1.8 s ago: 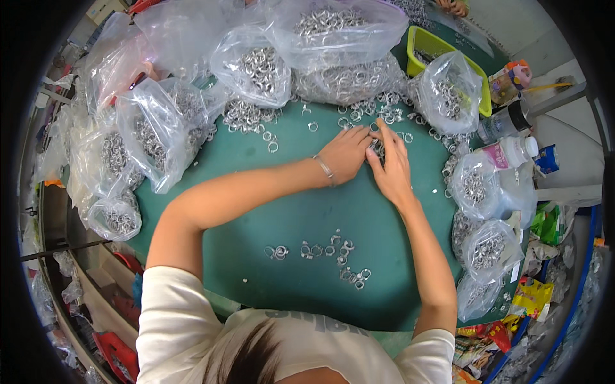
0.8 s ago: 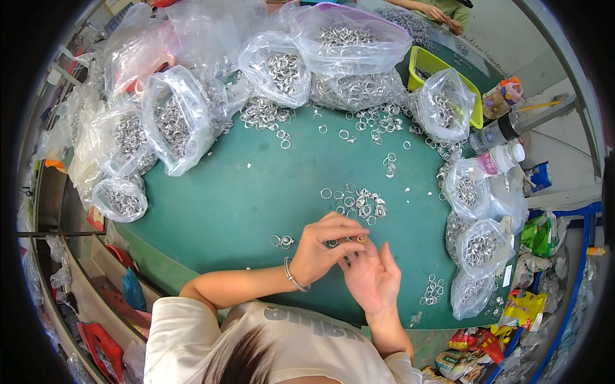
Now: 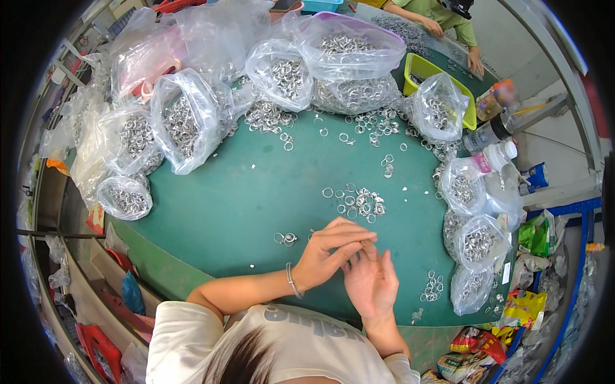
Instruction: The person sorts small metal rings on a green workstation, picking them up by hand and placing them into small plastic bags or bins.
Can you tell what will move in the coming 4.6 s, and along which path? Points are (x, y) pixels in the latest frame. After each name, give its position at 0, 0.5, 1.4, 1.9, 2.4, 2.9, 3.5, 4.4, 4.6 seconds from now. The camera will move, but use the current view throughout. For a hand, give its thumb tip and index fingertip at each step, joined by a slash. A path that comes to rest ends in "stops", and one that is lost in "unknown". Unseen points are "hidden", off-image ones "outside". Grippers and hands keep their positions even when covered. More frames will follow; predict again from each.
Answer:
tan adhesive bandage: (367, 243) hidden hidden (356, 249) (356, 253) (363, 274) hidden hidden hidden
left hand: (359, 246)/(371, 236) (359, 255)/(371, 249) (357, 260)/(368, 254) (360, 255)/(369, 247) (357, 256)/(370, 242) (364, 283)/(379, 268) (382, 302)/(392, 294) (357, 242)/(385, 256) (346, 244)/(371, 267)
right hand: (389, 250)/(360, 237) (393, 254)/(360, 242) (386, 259)/(355, 246) (384, 258)/(353, 243) (380, 263)/(348, 243) (390, 280)/(347, 246) (407, 297)/(366, 262) (358, 305)/(362, 276) (344, 300)/(353, 275)

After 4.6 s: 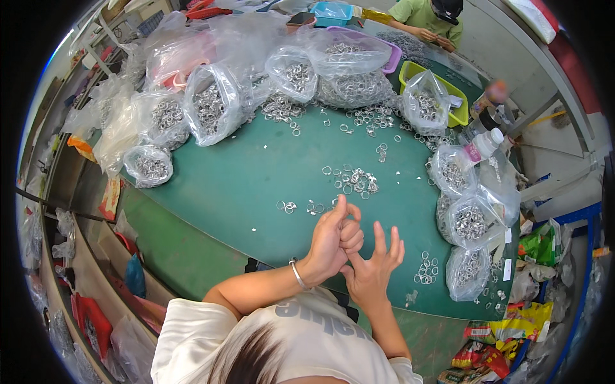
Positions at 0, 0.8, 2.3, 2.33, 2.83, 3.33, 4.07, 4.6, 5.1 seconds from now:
tan adhesive bandage: hidden hidden hidden hidden (392, 128) (359, 161) (380, 213) (364, 200) (344, 223)
bunch of silver rings: (374, 117) (374, 117) (374, 117) (374, 117) (380, 121) (359, 171) (345, 208) (340, 204) (340, 204)
left hand: (335, 197)/(356, 219) (339, 188)/(358, 192) (343, 220)/(354, 214) (343, 220)/(355, 215) (368, 136)/(371, 119) (344, 179)/(352, 168) (317, 233)/(328, 221) (332, 221)/(339, 202) (338, 226)/(344, 216)
right hand: (335, 263)/(345, 240) (342, 250)/(338, 225) (378, 235)/(339, 213) (378, 233)/(339, 213) (382, 139)/(390, 131) (358, 178)/(361, 158) (371, 225)/(379, 213) (372, 208)/(365, 196) (358, 228)/(341, 218)

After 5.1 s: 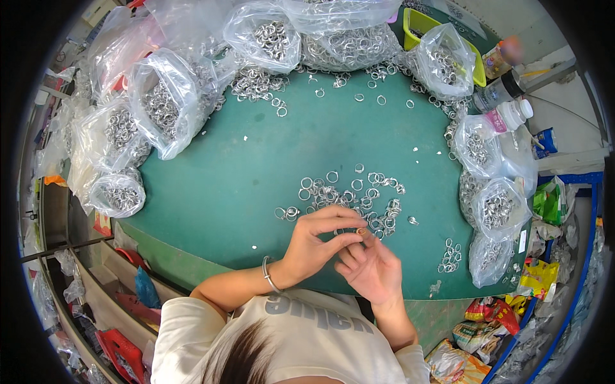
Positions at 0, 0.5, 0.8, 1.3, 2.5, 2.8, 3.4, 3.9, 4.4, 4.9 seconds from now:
tan adhesive bandage: (363, 233) (361, 246) (361, 254) (362, 251) (354, 263) (353, 266) (353, 276) (370, 250) (368, 249) (367, 245)
left hand: (355, 238)/(362, 224) (357, 251)/(361, 234) (357, 258)/(360, 244) (353, 257)/(356, 244) (342, 268)/(352, 259) (344, 270)/(350, 265) (344, 275)/(347, 270) (343, 265)/(353, 258) (340, 257)/(348, 255) (365, 257)/(363, 226)
right hand: (380, 237)/(359, 228) (380, 257)/(354, 241) (382, 262)/(355, 253) (365, 273)/(354, 249) (375, 263)/(354, 261) (372, 268)/(356, 266) (370, 273)/(354, 272) (376, 266)/(366, 249) (369, 280)/(375, 240) (373, 284)/(372, 232)

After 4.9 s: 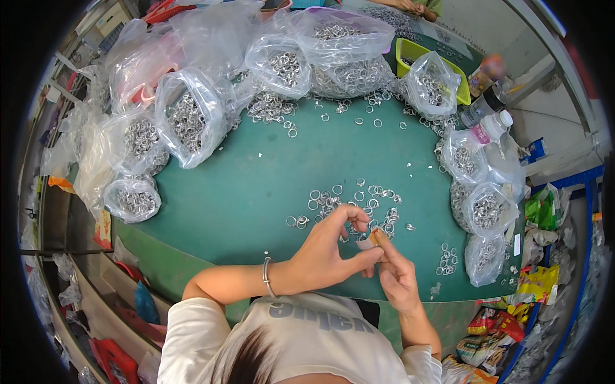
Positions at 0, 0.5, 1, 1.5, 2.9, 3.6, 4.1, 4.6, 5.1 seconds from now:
tan adhesive bandage: (371, 240) (379, 237) (378, 242) (369, 240) (356, 230) (351, 239) (365, 231) (371, 240) (375, 246)
left hand: (369, 250)/(367, 223) (365, 245)/(359, 241) (364, 250)/(359, 245) (356, 259)/(372, 217) (341, 227)/(350, 220) (351, 230)/(357, 230) (351, 229)/(360, 232) (358, 248)/(364, 234) (361, 257)/(371, 211)
right hand: (378, 274)/(374, 231) (432, 248)/(386, 228) (448, 251)/(388, 237) (435, 247)/(376, 235) (418, 248)/(361, 239) (430, 257)/(381, 235) (351, 270)/(353, 241) (358, 270)/(357, 244) (363, 281)/(360, 254)

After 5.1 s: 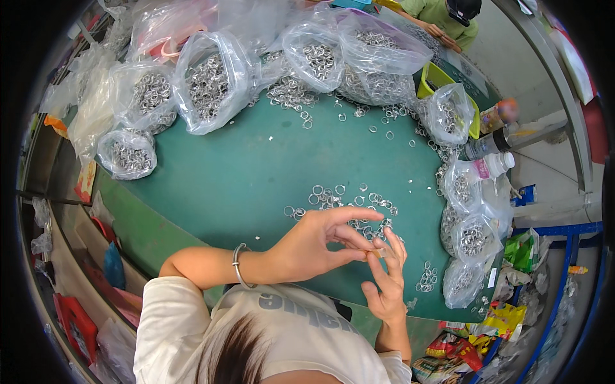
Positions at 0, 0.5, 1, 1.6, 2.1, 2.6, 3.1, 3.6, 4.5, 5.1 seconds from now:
tan adhesive bandage: (375, 251) (375, 243) (369, 242) (369, 242) (362, 246) (376, 247) (372, 261) (366, 270) (373, 248) (347, 249)
left hand: (362, 258)/(380, 216) (362, 248)/(377, 204) (361, 246)/(367, 205) (361, 246)/(369, 220) (355, 247)/(359, 224) (366, 257)/(376, 214) (362, 272)/(367, 266) (373, 260)/(369, 268) (370, 244)/(379, 232) (341, 212)/(355, 221)
right hand: (354, 283)/(358, 255) (356, 274)/(363, 249) (355, 270)/(363, 244) (348, 272)/(363, 239) (353, 265)/(360, 240) (367, 253)/(365, 245) (363, 264)/(364, 257) (355, 275)/(359, 270) (356, 257)/(364, 241) (331, 272)/(339, 252)

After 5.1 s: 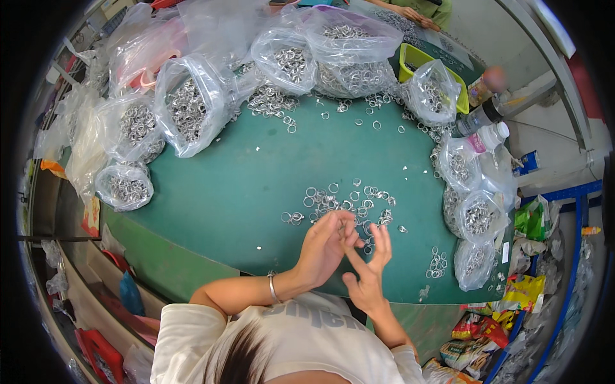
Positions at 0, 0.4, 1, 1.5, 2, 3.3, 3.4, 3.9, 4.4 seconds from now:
tan adhesive bandage: (347, 247) (349, 251) (419, 213) (412, 229) (378, 207) (410, 249) (413, 248) (355, 263) (410, 234)
bunch of silver rings: (349, 205) (349, 205) (347, 216) (324, 211) (312, 203) stops
left hand: (334, 212)/(349, 219) (342, 218)/(351, 230) (347, 215)/(361, 203) (314, 207)/(324, 191) (344, 244)/(353, 231) (342, 246)/(356, 232) (343, 249)/(358, 234) (332, 260)/(351, 242) (329, 276)/(346, 264)
right hand: (335, 272)/(340, 251) (348, 269)/(350, 253) (408, 226)/(412, 217) (402, 238)/(408, 226) (380, 220)/(383, 206) (395, 262)/(407, 245) (395, 263)/(407, 245) (351, 276)/(357, 258) (392, 246)/(403, 231)

